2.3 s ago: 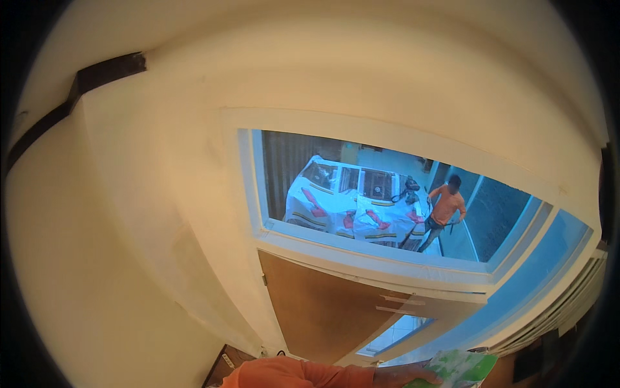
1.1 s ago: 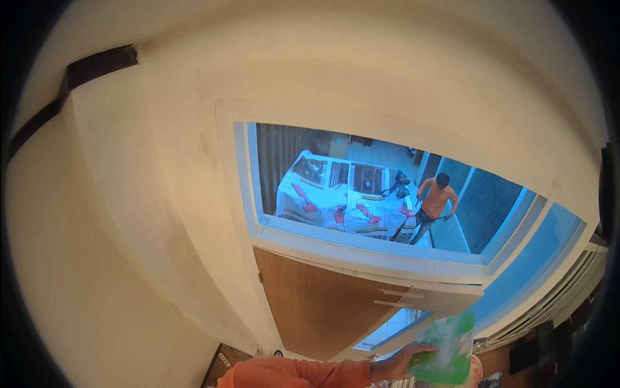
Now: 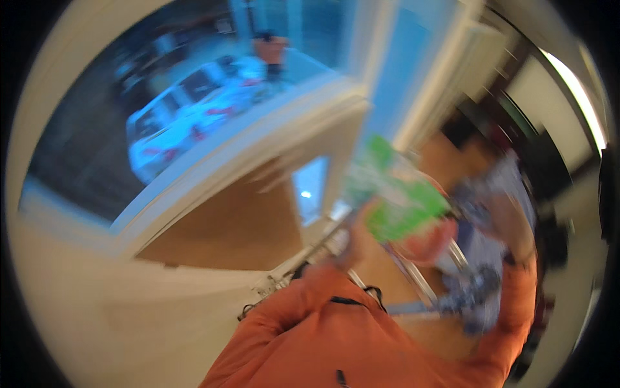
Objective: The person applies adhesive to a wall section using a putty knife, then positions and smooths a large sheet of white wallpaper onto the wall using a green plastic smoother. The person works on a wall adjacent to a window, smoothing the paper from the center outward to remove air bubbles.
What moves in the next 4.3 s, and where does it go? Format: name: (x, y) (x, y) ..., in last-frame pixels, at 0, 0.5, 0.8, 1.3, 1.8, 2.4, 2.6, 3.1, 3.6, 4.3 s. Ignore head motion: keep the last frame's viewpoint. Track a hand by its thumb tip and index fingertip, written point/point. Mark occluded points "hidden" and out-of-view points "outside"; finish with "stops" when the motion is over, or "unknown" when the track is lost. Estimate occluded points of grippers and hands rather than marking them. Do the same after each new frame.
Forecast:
green plastic smoother: (395, 192) (371, 188) (365, 188) (380, 196) (369, 195) (359, 195) (374, 209) (434, 229) (416, 213) (419, 234)
metal putty knife: (463, 210) (457, 213) (460, 216) (446, 207) (443, 214) (465, 219) (483, 214) (497, 226) (500, 221) (484, 234)
left hand: (375, 202)/(384, 192) (352, 197)/(362, 181) (348, 200)/(359, 184) (361, 202)/(373, 190) (366, 210)/(356, 191) (345, 196)/(343, 178) (359, 207)/(361, 191) (423, 217)/(431, 206) (402, 207)/(408, 186) (403, 220)/(414, 205)
right hand: (481, 224)/(481, 204) (466, 216)/(470, 209) (468, 223)/(475, 217) (452, 215)/(451, 203) (447, 229)/(443, 212) (473, 240)/(471, 220) (487, 243)/(491, 221) (489, 247)/(492, 241) (494, 249)/(497, 237) (477, 256)/(466, 232)

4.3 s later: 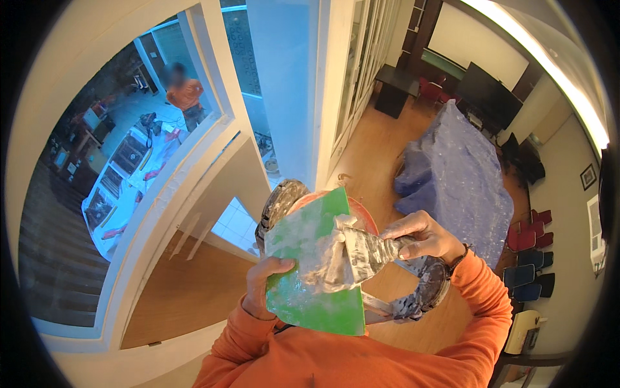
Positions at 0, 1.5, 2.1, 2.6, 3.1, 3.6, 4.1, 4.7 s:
green plastic smoother: (316, 266) (267, 278) (241, 270) (265, 259) (259, 266) (240, 270) (212, 314) (149, 382)
metal putty knife: (380, 251) (274, 336) (274, 336) hidden hidden hidden hidden hidden
left hand: (285, 263)/(304, 235) (284, 307)/(271, 275) (180, 367)/(165, 362) unknown
right hand: (400, 259)/(378, 238) (315, 335)/(299, 291) (263, 269)/(247, 261) (271, 237)/(263, 243) (243, 259)/(239, 262) (228, 285)/(224, 287) (225, 310)/(214, 309) outside/(159, 387)

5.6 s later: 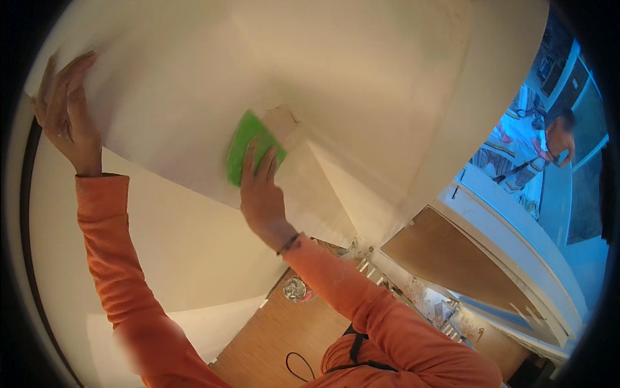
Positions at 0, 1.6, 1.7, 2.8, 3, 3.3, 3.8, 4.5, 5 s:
green plastic smoother: (254, 149) (260, 117) (245, 133) (211, 29) (160, 81) outside outside (91, 47) outside
left hand: (80, 83)/(95, 62) (83, 66)/(97, 55) (82, 70)/(96, 59) (84, 72)/(99, 63) (59, 95)/(58, 77) (54, 94)/(51, 82) (50, 98)/(46, 94) (46, 118)/(50, 104) (50, 117)/(53, 105)
right hand: (260, 184)/(259, 144) (262, 152)/(266, 110) (256, 162)/(256, 119) (206, 90)/(223, 35) (169, 120)/(164, 68) (176, 47)/outside (149, 21)/outside (91, 89)/(90, 32) (115, 16)/outside

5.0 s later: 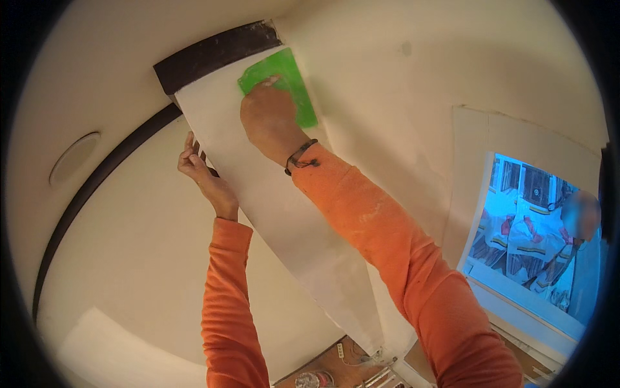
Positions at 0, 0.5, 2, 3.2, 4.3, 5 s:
green plastic smoother: (280, 89) (238, 134) (352, 276) (363, 217) (336, 231) (351, 172)
right hand: (257, 113)/(267, 78) (244, 173)/(243, 127) (357, 278)/(358, 267) (362, 233)/(365, 203) (334, 219)/(329, 214) (337, 199)/(345, 163)

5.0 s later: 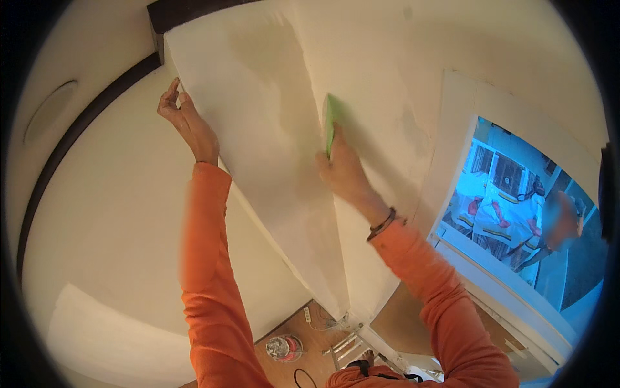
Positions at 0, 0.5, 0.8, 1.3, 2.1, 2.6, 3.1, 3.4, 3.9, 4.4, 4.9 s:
green plastic smoother: (329, 126) (274, 202) (321, 219) (313, 203) (323, 225) (316, 221) (300, 174) (271, 132) (266, 76) (248, 28) (298, 68)
right hand: (314, 151)/(324, 117) (290, 226)/(293, 192) (320, 219)/(321, 207) (308, 193)/(305, 187) (327, 219)/(321, 208) (319, 212)/(314, 205) (304, 157)/(298, 156) (286, 97)/(281, 103) (275, 37)/(272, 47) outside (302, 92)/(302, 77)

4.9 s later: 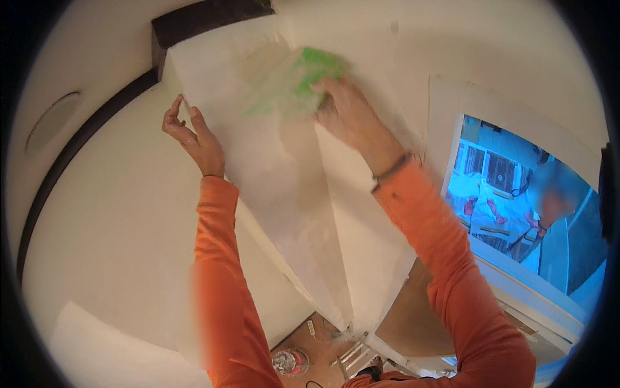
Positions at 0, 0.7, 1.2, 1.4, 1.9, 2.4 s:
green plastic smoother: (300, 81) (334, 222) (332, 248) (332, 261) (316, 211) (345, 220)
left hand: (193, 110)/(178, 106) (194, 98)/(179, 99) (191, 100)/(174, 103) (193, 99)/(175, 102) (196, 99)/(176, 101) (200, 98)/(177, 98)
right hand: (306, 103)/(304, 89) (324, 249)/(335, 222) (328, 269)/(334, 249) (334, 263)/(335, 252) (316, 200)/(316, 190) (362, 220)/(357, 207)

